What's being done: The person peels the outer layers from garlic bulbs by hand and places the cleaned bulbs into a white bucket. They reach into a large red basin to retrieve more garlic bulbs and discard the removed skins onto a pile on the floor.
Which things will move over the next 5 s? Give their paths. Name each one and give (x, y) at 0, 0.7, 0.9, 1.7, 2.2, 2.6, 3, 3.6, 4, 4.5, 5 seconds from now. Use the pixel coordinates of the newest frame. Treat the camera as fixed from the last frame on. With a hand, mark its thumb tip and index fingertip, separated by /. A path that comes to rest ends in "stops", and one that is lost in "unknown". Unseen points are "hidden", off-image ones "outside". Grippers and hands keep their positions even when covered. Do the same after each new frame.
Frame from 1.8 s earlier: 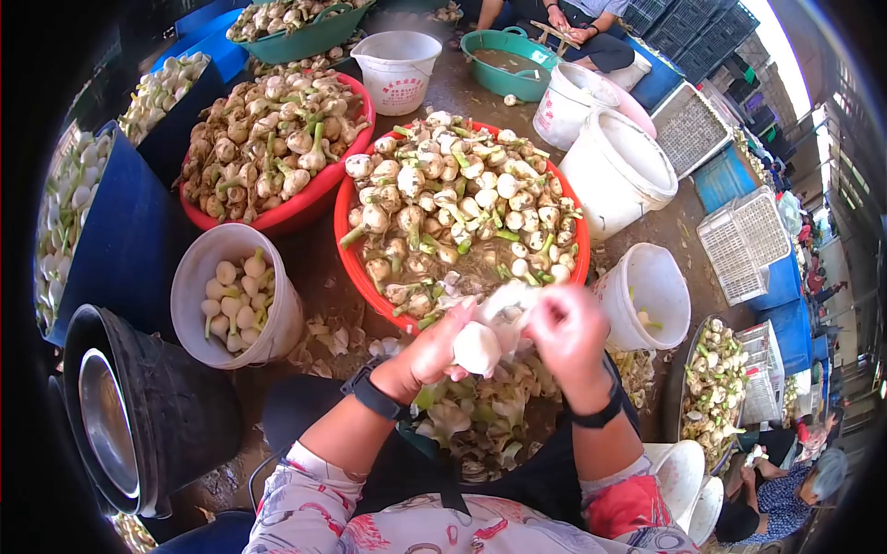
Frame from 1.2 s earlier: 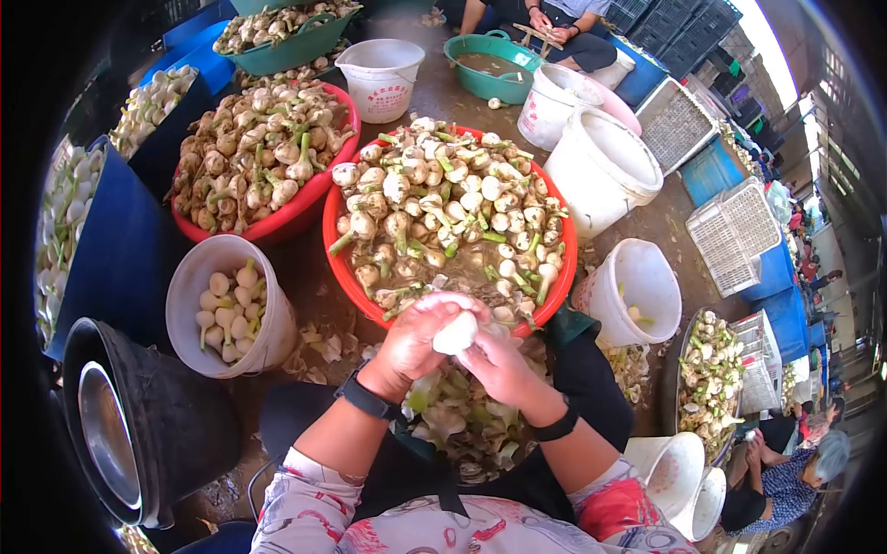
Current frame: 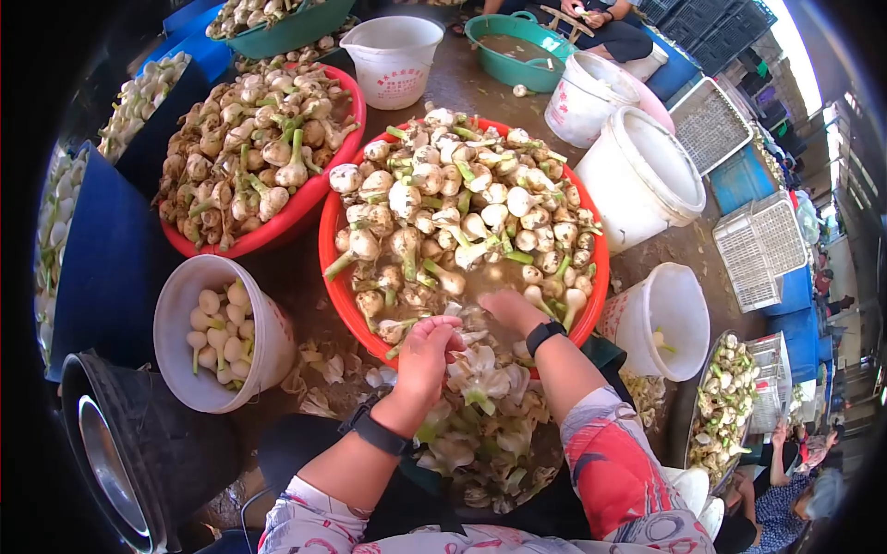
garlic bulb with green stalk: hidden (480, 384) (484, 392) (461, 380) (472, 395) (492, 398) (477, 414) (466, 405) (461, 374) (511, 275) (475, 380)
left hand: (446, 326)/(454, 321) (487, 396)/(476, 348) (493, 402)/(482, 357) (483, 417)/(477, 368) (488, 441)/(490, 372) (507, 426)/(500, 366) (469, 426)/(494, 365) (441, 382)/(489, 361) (434, 342)/(452, 335) (432, 318)/(444, 319) (443, 352)/(470, 347)
right hand: (484, 300)/(493, 307) (521, 392)/(519, 370) (527, 397)/(519, 385) (497, 399)/(495, 385) (504, 390)/(495, 405) (522, 374)/(506, 378) (568, 371)/(560, 381) (521, 395)/(528, 375) (492, 385)/(494, 366) (520, 297)/(518, 305) (465, 421)/(471, 405)

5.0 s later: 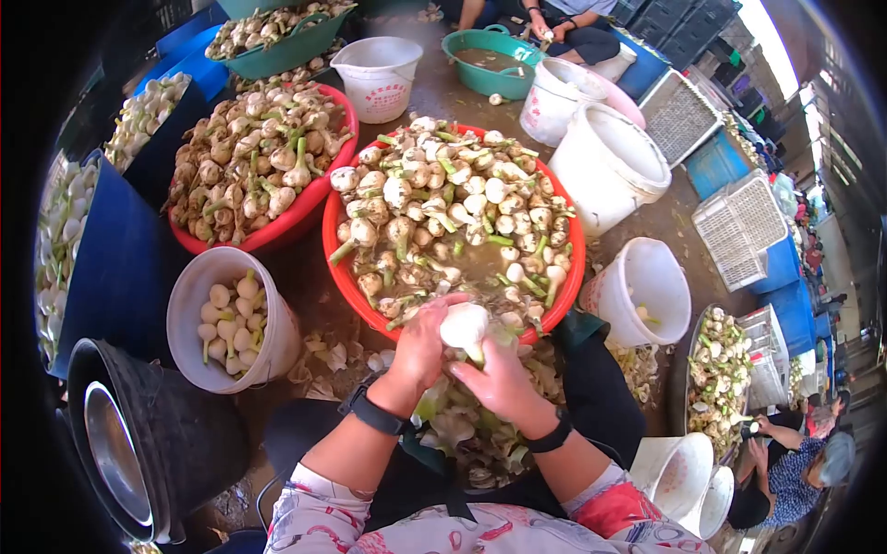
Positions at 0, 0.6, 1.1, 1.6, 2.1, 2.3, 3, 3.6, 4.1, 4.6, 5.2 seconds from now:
garlic bulb with green stalk: (464, 327) (620, 137) hidden hidden hidden hidden hidden hidden hidden hidden hidden
garlic bulb with green stalk: hidden hidden hidden (453, 280) (474, 319) (466, 322) (464, 304) (471, 304) (493, 338) (459, 331) (590, 189)
left hand: (435, 302)/(459, 299) (419, 289)/(435, 291) (440, 287)/(451, 290) (435, 279)/(457, 283) (478, 336)/(466, 295) (459, 324)/(462, 298) (458, 309)/(467, 300) (479, 326)/(463, 279) (477, 333)/(499, 313) (444, 307)/(470, 314) (451, 304)/(463, 306)
right hand: (458, 364)/(463, 353) (522, 233)/(525, 233) (487, 259)/(490, 262) (470, 299)/(471, 286) (501, 330)/(504, 327) (511, 325)/(510, 334) (518, 333)/(510, 337) (483, 324)/(464, 354) (543, 328)/(532, 349) (519, 363)/(530, 348) (485, 249)/(492, 255)

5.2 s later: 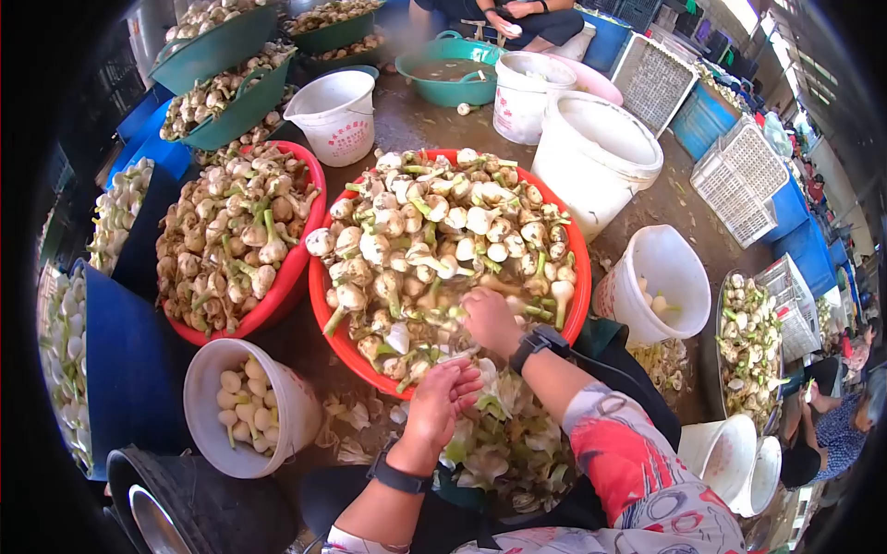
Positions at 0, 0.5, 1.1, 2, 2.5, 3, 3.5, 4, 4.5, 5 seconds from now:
garlic bulb with green stalk: (577, 204) (624, 104) hidden hidden hidden hidden hidden hidden hidden hidden
garlic bulb with pale stalk: hidden hidden (463, 339) (478, 394) (471, 406) (483, 411) (487, 435) (487, 432) (233, 405) hidden
left hand: (451, 366)/(465, 362) (449, 353)/(464, 352) (451, 352)/(465, 341) (480, 405)/(466, 376) (456, 402)/(472, 377) (500, 429)/(491, 387) (459, 428)/(493, 415) (483, 445)/(492, 392) (263, 388)/(288, 360) (440, 343)/(450, 342)
right hand: (481, 285)/(490, 288) (535, 249)/(539, 251) (501, 350)/(498, 329) (507, 392)/(514, 394) (508, 402)/(500, 392) (513, 399)/(512, 415) (519, 409)/(516, 404) (534, 391)/(542, 391) (537, 331)/(538, 327) (509, 321)/(514, 324)

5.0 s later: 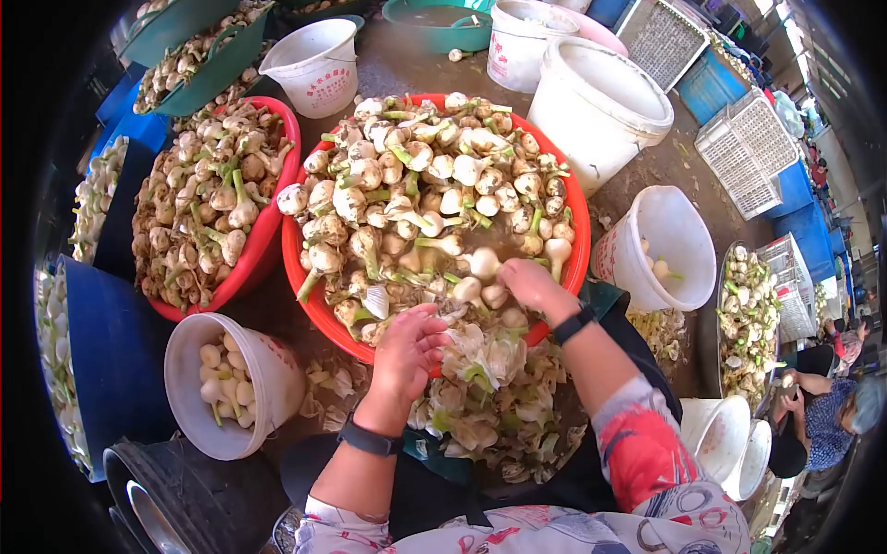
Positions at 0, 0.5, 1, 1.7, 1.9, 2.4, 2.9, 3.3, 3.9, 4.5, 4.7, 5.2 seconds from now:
small garlic bulb with green stalk: hidden (458, 358) (431, 396) (467, 374) (469, 380) (457, 372) (468, 400) (389, 381) hidden hidden hidden hidden
clump of wet garlic skins: hidden hidden hidden hidden hidden hidden hidden hidden hidden (486, 301) (497, 356) hidden
left hand: (419, 312)/(432, 310) (460, 370)/(457, 339) (412, 393)/(444, 364) (483, 392)/(470, 353) (477, 395)/(468, 359) (459, 390)/(471, 352) (465, 404)/(478, 372) (355, 371)/(395, 349) (283, 339)/(303, 319) (338, 318)/(351, 306) (350, 325)/(363, 312) (355, 339)/(369, 328)
right hand: (499, 283)/(505, 286) (493, 366)/(489, 354) (513, 351)/(522, 350) (495, 378)/(500, 377) (497, 383)/(500, 382) (484, 394)/(480, 407) (489, 399)/(497, 390) (514, 348)/(516, 343) (446, 337)/(448, 315) (469, 283)/(471, 288) (486, 364)/(476, 347) (468, 340)/(464, 316)

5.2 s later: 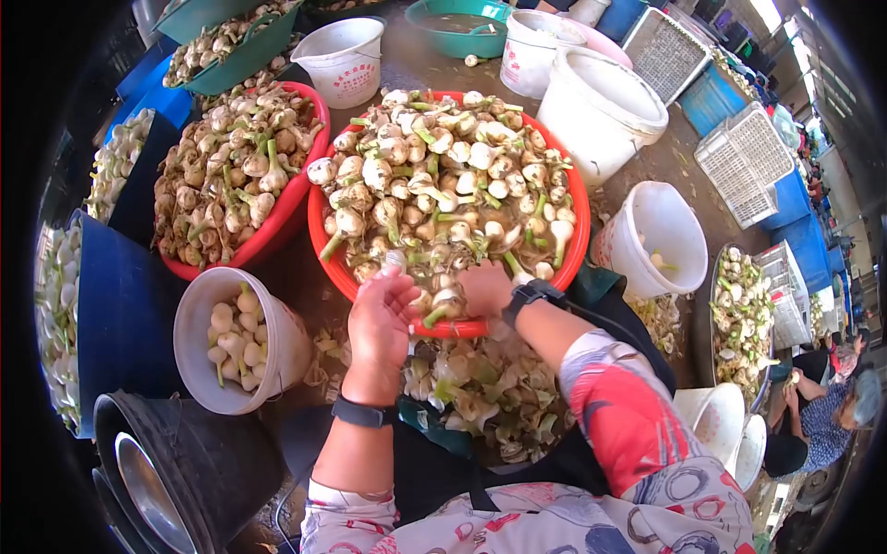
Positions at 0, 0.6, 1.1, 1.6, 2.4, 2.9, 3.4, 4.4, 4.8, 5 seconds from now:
large garlic bulb with thick stalk: hidden (441, 261) (437, 309) (459, 316) (463, 324) (475, 309) (475, 314) (498, 297) (484, 303) (505, 304)
left hand: (382, 275)/(394, 269) (438, 266)/(430, 249) (424, 304)/(438, 280) (461, 309)/(460, 296) (487, 351)/(469, 296) (496, 320)/(485, 299) (448, 330)/(467, 287) (496, 328)/(469, 329) (484, 333)/(472, 339) (445, 310)/(443, 316)
right hand: (476, 305)/(473, 284) (468, 246)/(464, 268) (480, 301)/(477, 325) (487, 318)/(493, 340) (496, 336)/(494, 329) (506, 311)/(511, 310) (574, 274)/(566, 272) (516, 307)/(512, 273) (499, 305)/(502, 274) (532, 285)/(506, 272)

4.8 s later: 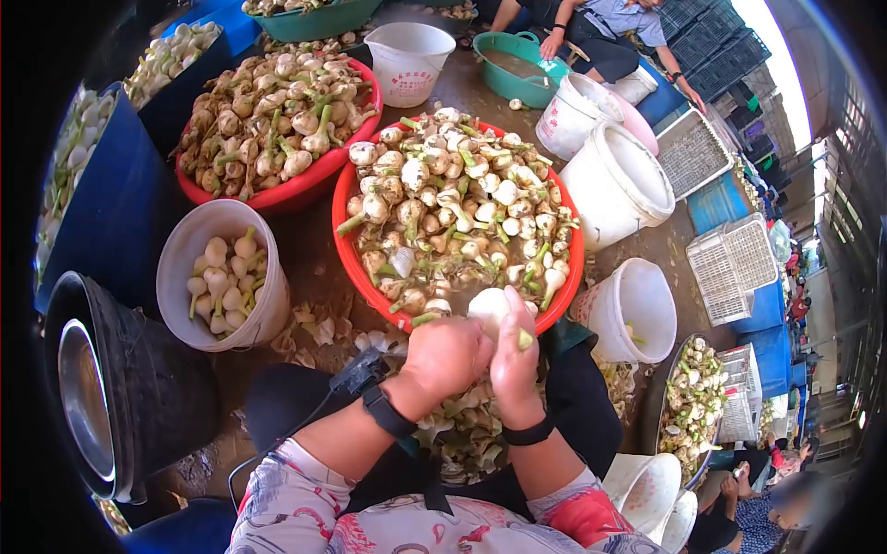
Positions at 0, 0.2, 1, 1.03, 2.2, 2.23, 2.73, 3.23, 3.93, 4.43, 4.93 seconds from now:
large garlic bulb with thick stalk: (492, 312) (506, 319) (509, 342) (507, 342) (492, 330) (487, 323) (502, 271) (489, 296) (663, 182) hidden hidden
garlic bulb with long stalk: (554, 278) (554, 278) (554, 278) (554, 278) (554, 278) (554, 278) (554, 278) (554, 278) (554, 278) (522, 286) (472, 296)
left hand: (485, 338)/(471, 341) (455, 309)/(450, 314) (500, 357)/(482, 355) (500, 356)/(482, 356) (487, 341)/(495, 310) (481, 331)/(493, 304) (455, 290)/(463, 299) (456, 274)/(457, 268) (467, 316)/(472, 315) (473, 299)/(476, 301) (485, 284)/(493, 289)
right hand: (506, 316)/(512, 293) (534, 308)/(513, 293) (503, 348)/(513, 322) (503, 348)/(513, 321) (537, 324)/(541, 326) (536, 321)/(541, 324) (496, 263)/(500, 261) (509, 275)/(493, 265) (674, 190)/(645, 195) (539, 292)/(539, 294) (510, 305)/(511, 298)

